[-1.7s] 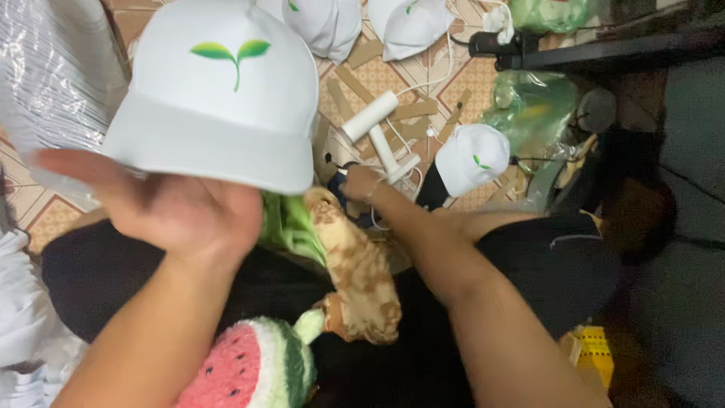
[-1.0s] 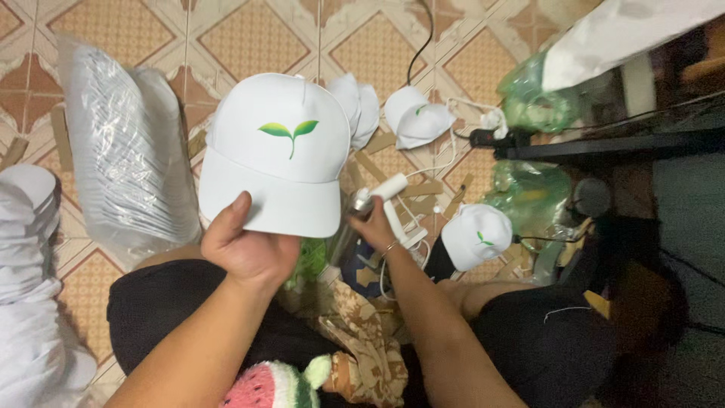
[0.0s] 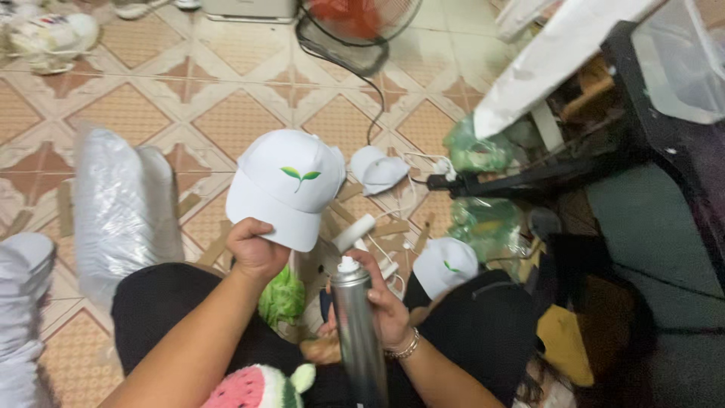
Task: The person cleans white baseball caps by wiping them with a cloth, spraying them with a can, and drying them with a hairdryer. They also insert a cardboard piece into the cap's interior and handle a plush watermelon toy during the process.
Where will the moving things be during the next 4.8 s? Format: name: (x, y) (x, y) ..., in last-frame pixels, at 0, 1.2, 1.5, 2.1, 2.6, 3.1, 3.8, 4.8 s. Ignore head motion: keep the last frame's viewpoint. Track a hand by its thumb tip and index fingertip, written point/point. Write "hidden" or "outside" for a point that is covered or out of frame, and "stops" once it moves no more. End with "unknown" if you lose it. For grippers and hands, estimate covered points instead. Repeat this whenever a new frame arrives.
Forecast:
white cap with green sprout logo: (285, 187) (293, 193) (295, 193) (306, 188) (315, 194) (313, 187) (235, 166) (224, 155)
silver spray can: (359, 331) (376, 267) (383, 263) (394, 258) (395, 257) (402, 256) (342, 281) (302, 287)
left hand: (263, 225)/(277, 184) (278, 232)/(294, 191) (267, 227)/(287, 182) (292, 234)/(308, 203) (312, 257)/(322, 230) (306, 250)/(315, 227) (225, 192)/(228, 176) (263, 224)/(233, 166)
right hand: (372, 293)/(351, 249) (354, 237)/(379, 196) (355, 235)/(381, 196) (353, 229)/(377, 191) (355, 223)/(374, 181) (364, 222)/(389, 182) (329, 264)/(347, 231) (324, 277)/(323, 270)

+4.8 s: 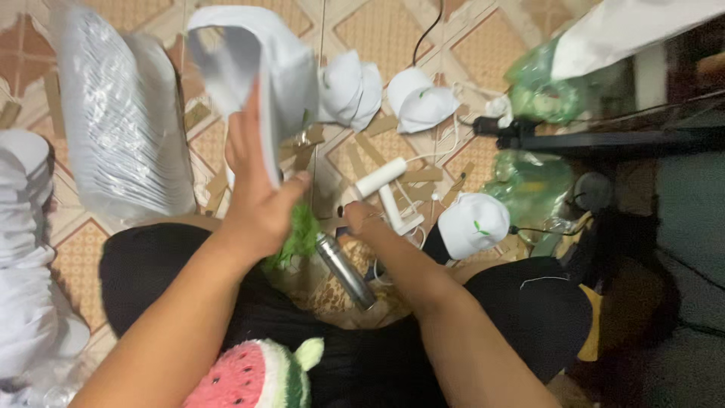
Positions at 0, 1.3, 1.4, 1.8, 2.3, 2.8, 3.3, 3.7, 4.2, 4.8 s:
white cap with green sprout logo: (258, 79) (407, 363) (400, 361) (378, 312) (376, 328) (401, 314) (388, 309) (375, 326) (382, 342) (386, 352)
brown cardboard strip: hidden (408, 357) (424, 337) (366, 280) (356, 323) (366, 329) (389, 334) (384, 350) hidden hidden
left hand: (303, 183)/(269, 98) (389, 371)/(410, 326) (382, 383)/(377, 310) (336, 342)/(332, 326) (341, 351)/(342, 335) (343, 321)/(296, 314) (352, 308)/(328, 262) (328, 315)/(322, 289) (319, 335)/(358, 309) (342, 364)/(376, 311)
right hand: (347, 222)/(346, 214) (429, 361)/(421, 338) (432, 332)/(425, 313) (386, 293)/(381, 278) (368, 335)/(357, 310) (395, 379)/(384, 325) (440, 311)/(481, 275) (440, 313)/(441, 288) (462, 338)/(425, 334) (397, 372)/(406, 331)

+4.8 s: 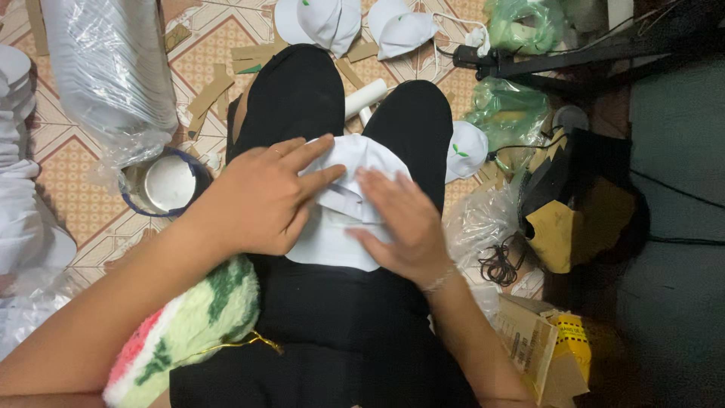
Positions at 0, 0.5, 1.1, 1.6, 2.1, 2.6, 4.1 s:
left hand: (306, 206)/(337, 161) (300, 184)/(322, 146) (320, 224)/(325, 184) (326, 158)/(317, 139) (308, 140)/(303, 153) (325, 193)/(312, 161) (312, 141)/(319, 123)
right hand: (357, 229)/(364, 182) (349, 224)/(350, 184) (335, 237)/(340, 196) (335, 240)/(337, 217) (337, 239)/(338, 218) (336, 238)/(337, 219) (332, 242)/(335, 215)

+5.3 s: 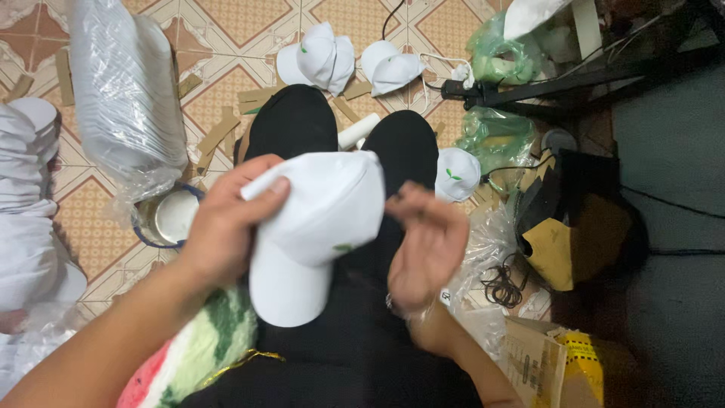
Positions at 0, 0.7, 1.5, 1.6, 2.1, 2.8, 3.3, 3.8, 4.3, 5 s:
white cap with green sprout logo: (317, 227) (329, 239) (418, 142) (448, 113) (394, 41) (383, 66) stops
white cap with green sprout logo: (457, 173) (457, 173) (457, 173) (457, 173) (457, 173) (457, 173) (444, 177) (396, 124) (324, 166) (337, 99)
left hand: (292, 183)/(307, 177) (284, 155)/(325, 175) (295, 134)/(338, 148) (304, 118)/(333, 124) (309, 138)/(315, 131) (307, 152)/(311, 140) (343, 136)/(349, 128) (357, 116)/(355, 99) (337, 183)/(346, 153) (285, 96)/(258, 99)
right hand: (398, 226)/(410, 185) (417, 201)/(366, 190) (492, 142)/(463, 123) (506, 120)/(480, 101) (428, 45)/(414, 36) (424, 101)/(428, 103) (457, 179)/(469, 174) (414, 123)/(409, 115) (309, 215)/(355, 154) (355, 139)/(353, 141)

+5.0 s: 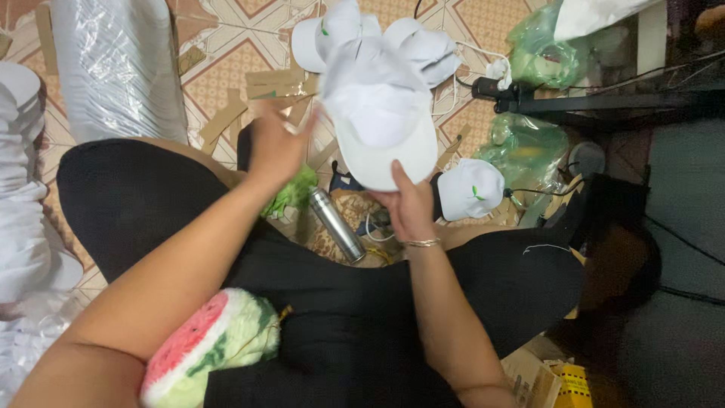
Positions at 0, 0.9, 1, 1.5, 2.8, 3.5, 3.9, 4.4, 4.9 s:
white cap with green sprout logo: (379, 113) (352, 206) (391, 300) (330, 342) (289, 239) (306, 145) (268, 98) (283, 101) (355, 267)
plush watermelon toy: (213, 343) outside (464, 373) (374, 305) (308, 245) (334, 91) (298, 64) (314, 56) (399, 170)
green patterned cloth: (292, 190) (292, 190) (292, 190) (292, 190) (292, 190) (292, 190) (291, 198) (326, 179) (528, 253)
left hand: (317, 109)/(283, 108) (256, 182)/(228, 142) (287, 292)/(277, 257) (282, 311)/(274, 293) (236, 252)/(232, 234) (244, 94)/(220, 73) (233, 83)/(231, 73) (248, 94)/(247, 81) (313, 244)/(303, 212)
right hand: (395, 165)/(389, 159) outside/(346, 386) (420, 376)/(451, 325) (413, 366)/(422, 341) outside (453, 262)/(463, 232) (308, 230)/(295, 217) (328, 158)/(341, 138) (630, 312)/(648, 257)

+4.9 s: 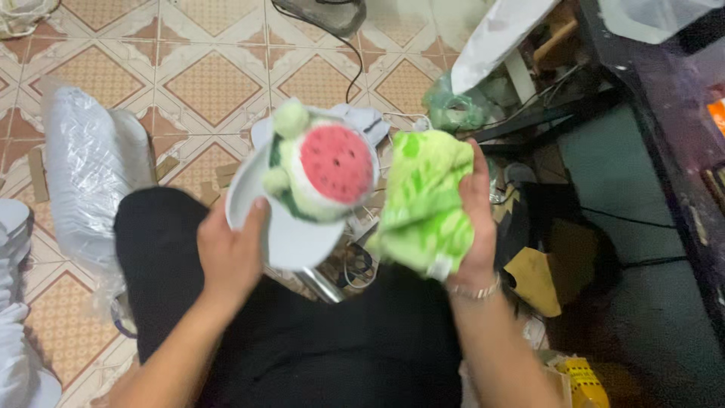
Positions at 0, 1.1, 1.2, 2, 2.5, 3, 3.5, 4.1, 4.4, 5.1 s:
white cap with green sprout logo: (289, 204) (291, 310) (282, 312) (264, 247) (205, 155) (234, 156) (272, 222) (290, 309) (285, 312) (282, 301)
plush watermelon toy: (323, 164) (355, 269) (359, 255) (334, 195) (240, 134) (266, 133) (322, 187) (352, 264) (348, 275) (341, 264)
green patterned cloth: (427, 204) (313, 269) (316, 299) (287, 216) (222, 145) (244, 144) (285, 188) (312, 255) (304, 265) (309, 253)
brown and cream patterned cloth: hidden hidden hidden hidden (314, 277) (323, 238) (403, 213) (323, 342) (330, 334) (375, 303)
left hand: (262, 202)/(255, 189) (279, 318)/(274, 285) (273, 315)/(265, 283) (256, 273)/(251, 247) (211, 162)/(219, 157) (236, 162)/(234, 149) (263, 239)/(263, 205) (282, 330)/(286, 266) (275, 345)/(278, 265) (260, 351)/(265, 280)
right hand: (459, 187)/(458, 155) (300, 308)/(294, 297) (319, 321)/(321, 290) (330, 250)/(319, 235) (339, 255)/(343, 251) (342, 236)/(353, 233) (502, 199)/(464, 173) (317, 324)/(313, 304) (295, 306)/(301, 303) (294, 330)/(298, 327)

